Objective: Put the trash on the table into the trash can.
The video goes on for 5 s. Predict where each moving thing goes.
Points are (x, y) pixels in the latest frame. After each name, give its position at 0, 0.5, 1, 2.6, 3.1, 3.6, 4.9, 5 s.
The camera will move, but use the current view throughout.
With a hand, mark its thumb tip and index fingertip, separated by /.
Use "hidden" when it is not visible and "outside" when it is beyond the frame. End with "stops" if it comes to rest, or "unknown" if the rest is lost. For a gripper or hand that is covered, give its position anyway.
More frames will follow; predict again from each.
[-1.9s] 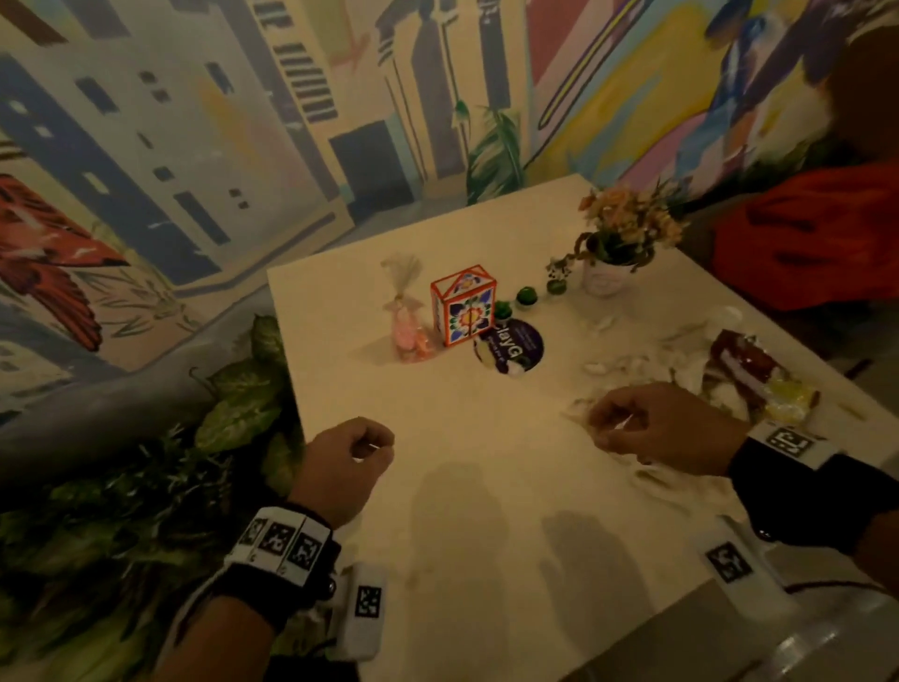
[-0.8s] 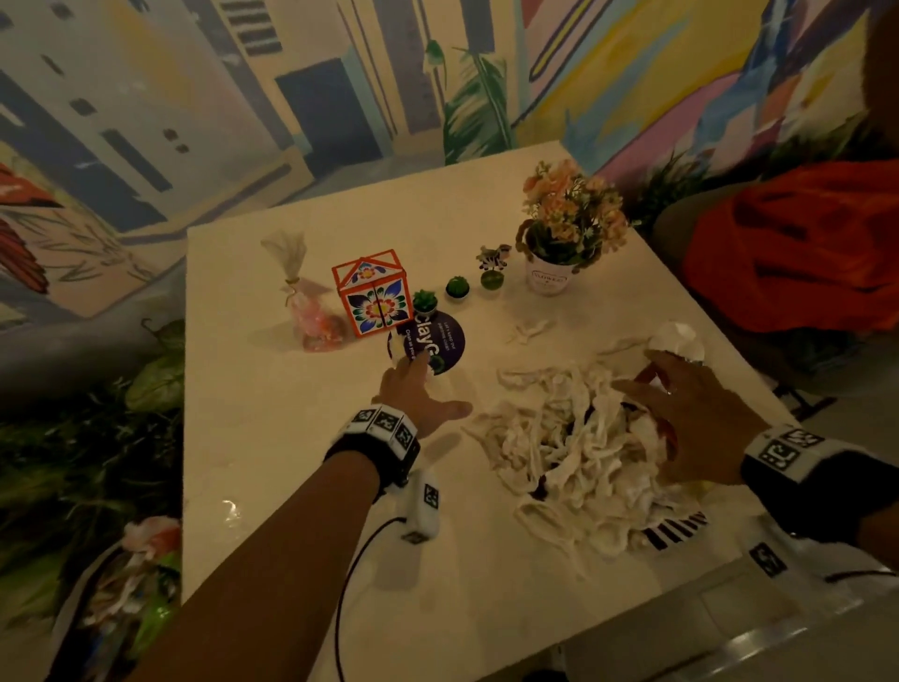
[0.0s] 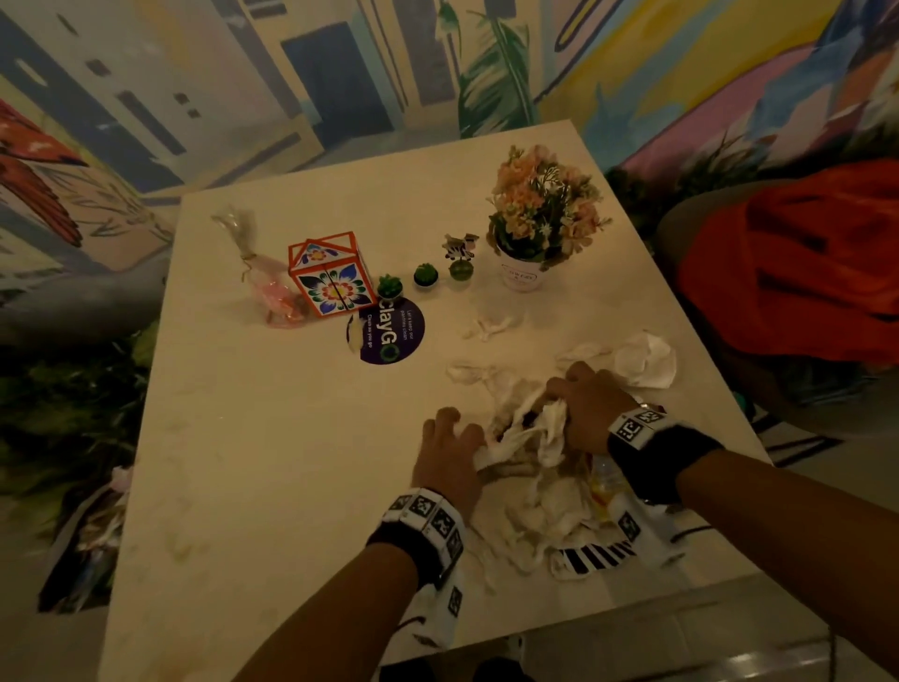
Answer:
red snack bag: (601, 471) (590, 419) (613, 397) hidden (88, 417) outside hidden hidden
large bunch of white tissue strips: (548, 429) (552, 374) (589, 332) hidden outside outside (153, 497) (156, 496)
bunch of white tissue strips: (494, 453) (464, 444) (477, 447) (148, 374) outside outside hidden hidden
left hand: (484, 470)/(477, 443) (410, 430)/(442, 362) (450, 433)/(450, 428) (107, 364)/(126, 350) outside outside (148, 522)/(144, 501) (158, 528)/(153, 502)
right hand: (562, 433)/(545, 399) (564, 369)/(568, 346) (594, 334)/(609, 306) unknown

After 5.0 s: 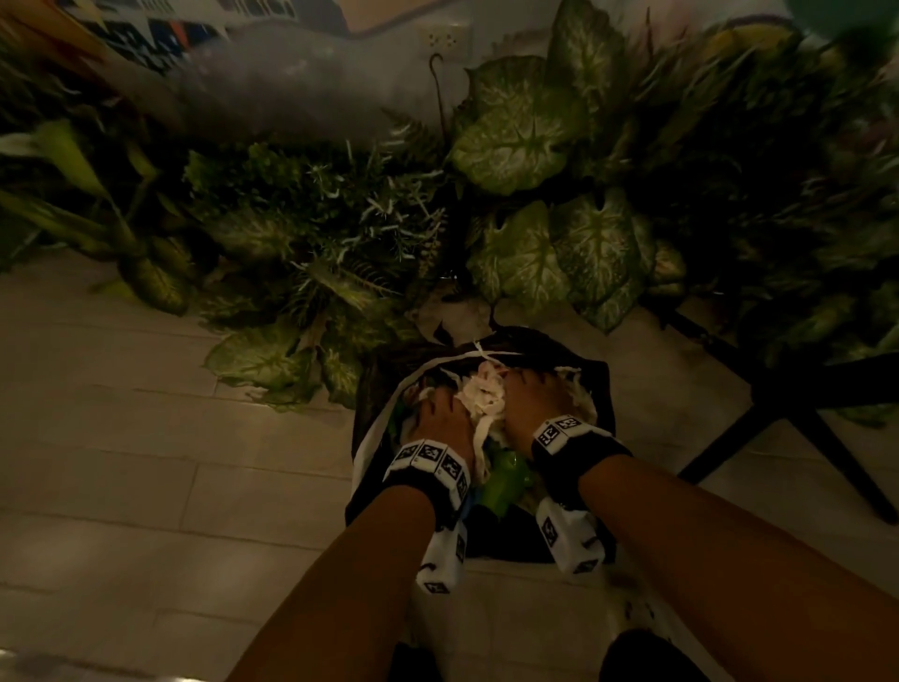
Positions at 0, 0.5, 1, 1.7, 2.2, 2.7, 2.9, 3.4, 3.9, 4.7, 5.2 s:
red snack bag: hidden hidden hidden (536, 405) (550, 417) stops
large bunch of white tissue strips: (485, 395) (465, 411) (468, 412) (473, 467) stops
bunch of white tissue strips: hidden hidden (424, 412) (425, 459) hidden hidden hidden hidden hidden hidden hidden
left hand: (474, 442)/(452, 397) (473, 470)/(461, 411) (454, 489)/(437, 411) (402, 476)/(379, 391) (586, 530)/(507, 391) unknown
right hand: (502, 398)/(509, 377) (472, 417)/(494, 383) (474, 455)/(487, 370) (563, 483)/(563, 359) unknown

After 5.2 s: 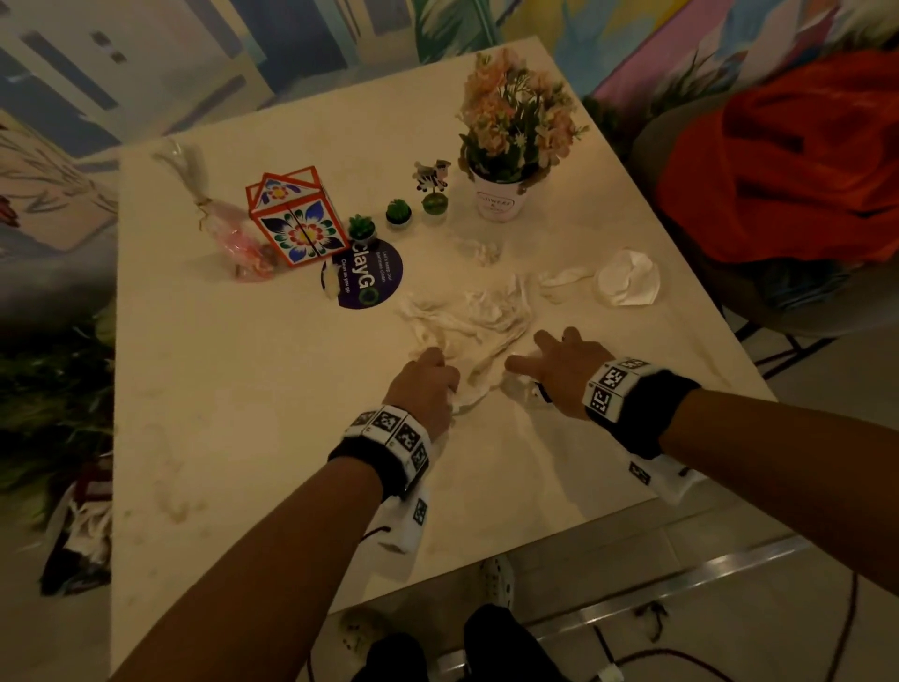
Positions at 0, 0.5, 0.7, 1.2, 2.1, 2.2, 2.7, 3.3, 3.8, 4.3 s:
black-and-white striped paper cup: (541, 391) (539, 366) (545, 352) (566, 308) (43, 440) outside (57, 506) (158, 508) (153, 507) (100, 530)
black-and-white striped paper cup: hidden hidden hidden hidden (110, 474) (46, 507) (93, 537) hidden hidden hidden
twisted white tissue strips: (442, 352) (440, 318) (420, 318) (348, 322) outside outside (7, 525) (98, 509) (80, 513) (40, 527)
left hand: (442, 399)/(448, 393) (443, 368)/(474, 305) (438, 369)/(450, 332) (336, 349)/(338, 330) outside outside outside/(4, 527) (129, 518)/(113, 501) (116, 530)/(113, 506) (37, 542)/(43, 522)
right hand: (539, 385)/(509, 358) (543, 404)/(524, 386) (552, 386)/(529, 372) (567, 328)/(552, 308) (56, 457)/(47, 436) outside (67, 513)/(49, 512) (168, 515)/(153, 521) (138, 511)/(161, 490) (102, 515)/(122, 492)

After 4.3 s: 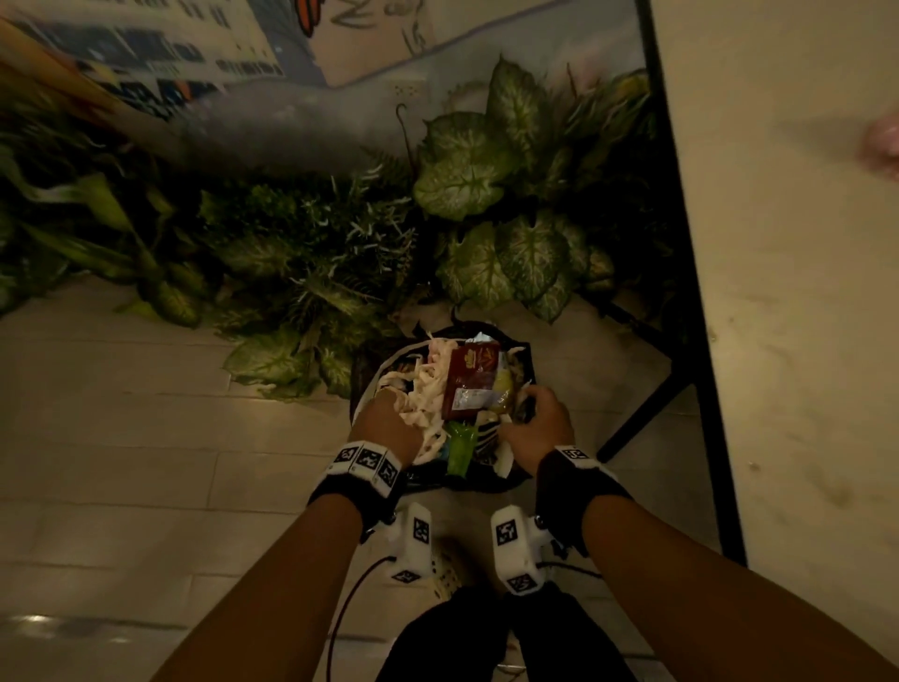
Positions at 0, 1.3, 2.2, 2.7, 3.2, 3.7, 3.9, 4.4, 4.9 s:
left hand: (414, 424)/(402, 399) outside outside outside outside outside outside outside outside
right hand: (502, 420)/(515, 398) outside outside outside outside outside outside outside outside

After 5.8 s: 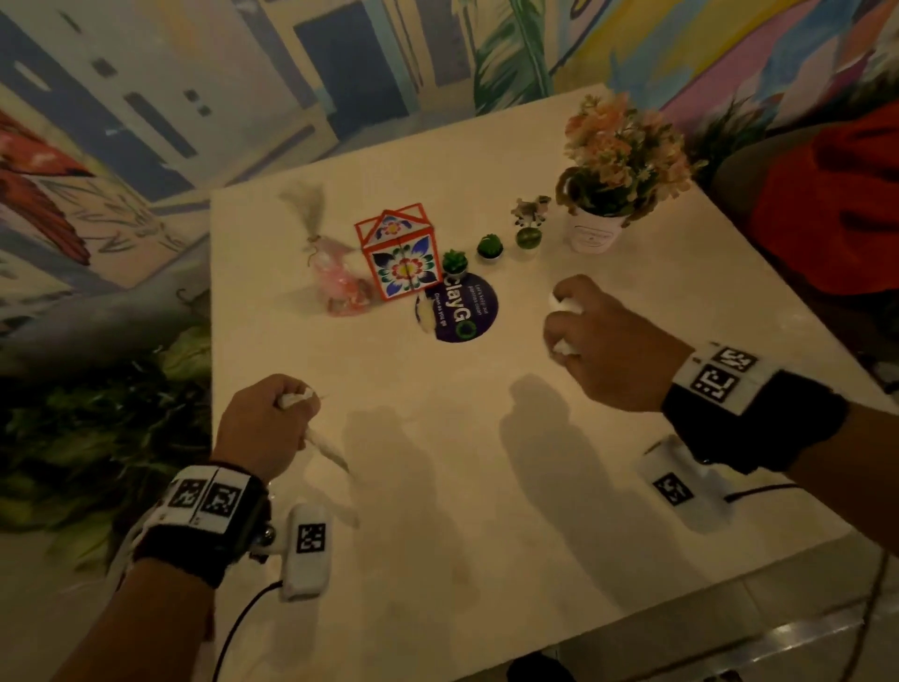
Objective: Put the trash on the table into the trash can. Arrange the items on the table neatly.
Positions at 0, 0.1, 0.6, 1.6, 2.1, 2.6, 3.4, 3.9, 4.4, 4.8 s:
crumpled white tissue scraps: (305, 419) (239, 442) (2, 540) (160, 540) (134, 595) hidden hidden hidden hidden hidden
round crumpled white paper: (565, 323) (503, 336) (169, 491) (259, 553) (265, 556) (265, 556) hidden hidden hidden hidden
left hand: (315, 394)/(316, 399) (253, 415)/(252, 420) (31, 528)/(32, 530) (184, 541)/(187, 540) (116, 548)/(108, 524) unknown
right hand: (556, 354)/(548, 351) (489, 369)/(481, 365) (84, 539)/(72, 546) (218, 569)/(228, 557) (172, 594)/(211, 531) unknown

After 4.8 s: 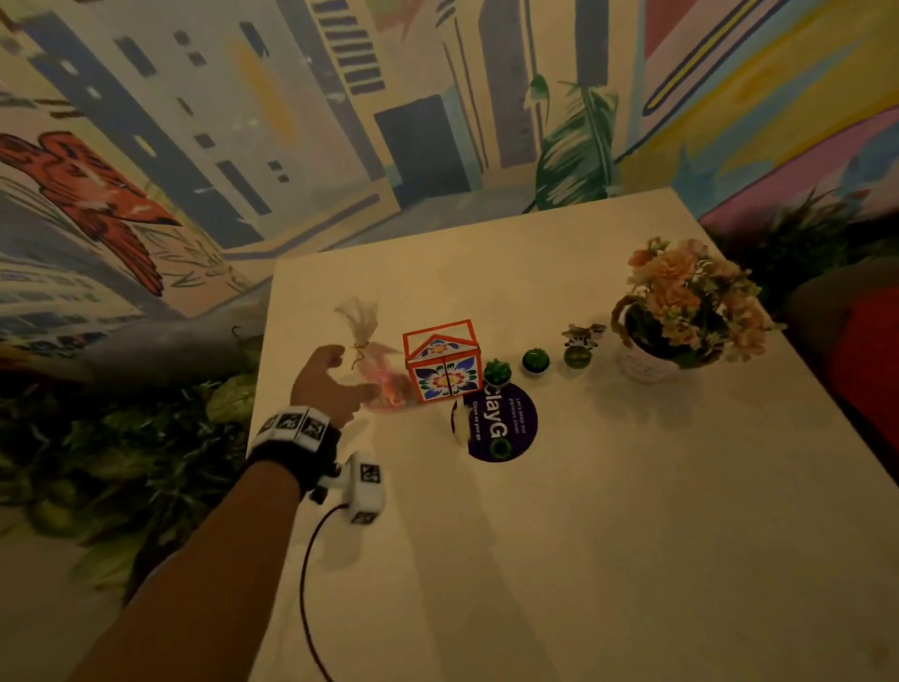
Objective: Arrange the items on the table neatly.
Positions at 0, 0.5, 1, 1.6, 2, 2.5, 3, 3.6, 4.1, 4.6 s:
pink candy bag: (379, 377) hidden hidden (319, 337) stops
orange floral patterned box: (444, 364) (444, 364) (444, 364) (444, 364) (428, 349) (408, 330) (388, 310) stops
small spiky green succulent: (497, 374) (497, 374) (497, 374) (497, 374) (497, 374) (497, 374) (497, 374) hidden hidden (446, 323)

